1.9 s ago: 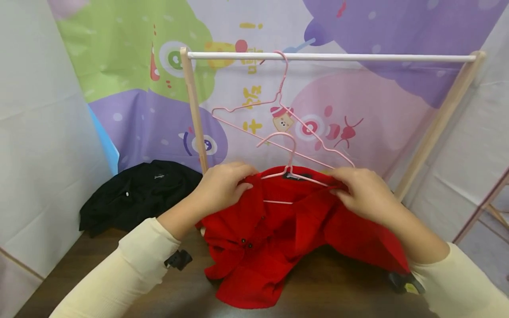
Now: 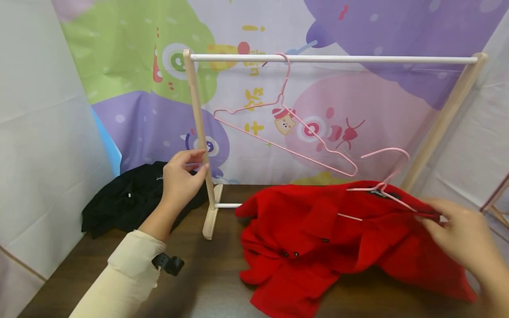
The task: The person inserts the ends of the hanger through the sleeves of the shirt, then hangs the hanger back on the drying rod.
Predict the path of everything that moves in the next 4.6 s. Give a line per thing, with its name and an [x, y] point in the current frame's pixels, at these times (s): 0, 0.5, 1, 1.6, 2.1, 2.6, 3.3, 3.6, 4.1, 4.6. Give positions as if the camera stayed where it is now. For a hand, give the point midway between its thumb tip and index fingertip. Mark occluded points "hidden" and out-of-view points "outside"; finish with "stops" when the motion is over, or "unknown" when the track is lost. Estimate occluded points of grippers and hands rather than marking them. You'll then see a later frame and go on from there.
red shirt: [346, 240] [358, 240] [364, 238] [367, 231] [372, 225] [375, 212] [383, 194] [382, 195] [382, 196] [374, 200]
pink wire hanger: [376, 200] [388, 201] [394, 197] [395, 179] [397, 165] [401, 143] [412, 110] [410, 110] [407, 111] [397, 117]
left hand: [207, 158] [198, 150] [197, 139] [201, 133] stops
right hand: [408, 210] [422, 214] [427, 210] [428, 195] [430, 181] [436, 159] [448, 128] unknown

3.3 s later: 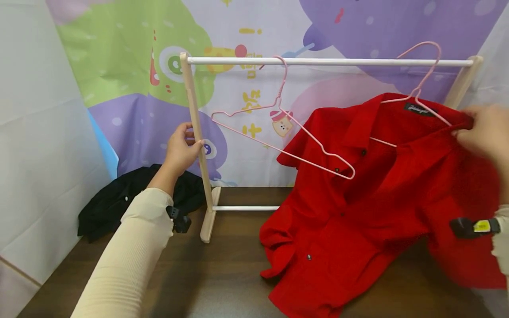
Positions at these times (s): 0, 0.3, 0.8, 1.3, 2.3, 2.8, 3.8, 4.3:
red shirt: [380, 196] [380, 197] [379, 198] [372, 202] stops
pink wire hanger: [409, 112] [407, 113] [404, 113] [394, 119] [388, 121] stops
left hand: [201, 135] [201, 135] [200, 135] [201, 135] [201, 135] [201, 139] [200, 179] [191, 198]

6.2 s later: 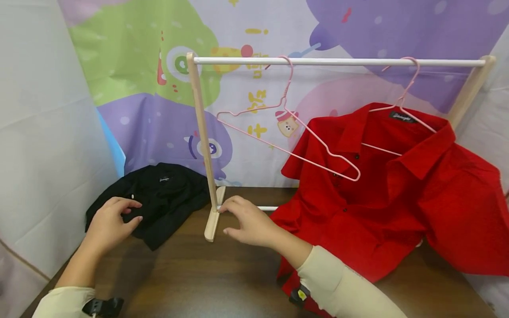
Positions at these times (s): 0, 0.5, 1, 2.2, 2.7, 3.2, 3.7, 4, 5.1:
black shirt: [150, 201] [150, 201] [150, 201] [150, 201] [150, 201] [150, 201] [150, 201] [150, 201] [152, 225]
left hand: [145, 210] [135, 206] [140, 201] [138, 218] [156, 197] [161, 212] [151, 224] [153, 225] [171, 241]
right hand: [222, 217] [202, 216] [194, 215] [191, 209] [195, 208] [196, 209] [190, 211] [189, 208] [201, 211]

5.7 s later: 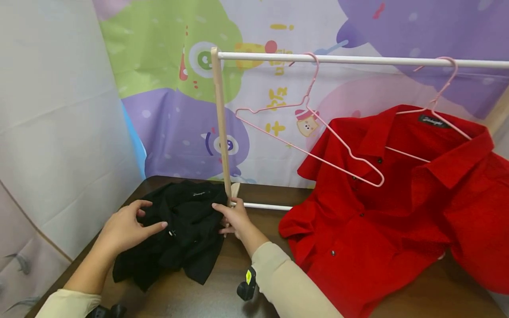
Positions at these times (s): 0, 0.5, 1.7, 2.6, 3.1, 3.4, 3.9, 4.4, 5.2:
black shirt: [177, 229] [177, 230] [180, 231] [191, 228] [202, 223] [211, 223] [230, 221] [245, 218] [257, 225]
left hand: [163, 212] [169, 207] [167, 205] [174, 195] [185, 190] [195, 188] [213, 184] [234, 181] [242, 184]
right hand: [221, 199] [213, 205] [208, 205] [217, 197] [230, 192] [240, 189] [261, 181] [284, 180] [308, 198]

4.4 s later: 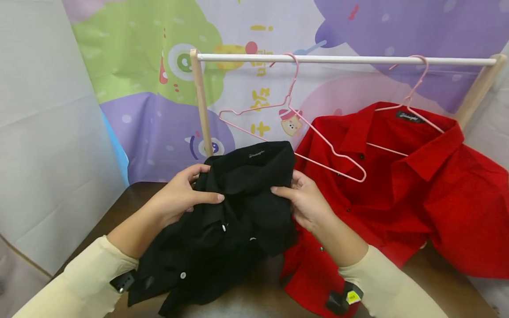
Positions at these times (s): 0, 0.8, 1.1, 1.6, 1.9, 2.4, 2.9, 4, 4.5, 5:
black shirt: [224, 223] [239, 230] [242, 237] [242, 244] [244, 244] [245, 244] [245, 243] [244, 236] [245, 240] [245, 241]
left hand: [219, 184] [228, 186] [227, 196] [227, 209] [227, 206] [230, 202] [234, 209] [215, 184] [211, 191] [217, 198]
right hand: [269, 180] [294, 197] [293, 206] [297, 219] [297, 215] [297, 196] [285, 203] [298, 182] [296, 188] [291, 196]

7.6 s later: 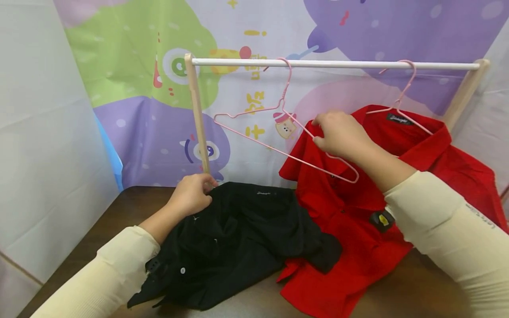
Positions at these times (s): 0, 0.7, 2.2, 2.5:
pink wire hanger: [284, 129] [284, 126] [319, 151] [313, 168]
right hand: [310, 135] [312, 135] [351, 154] [348, 172]

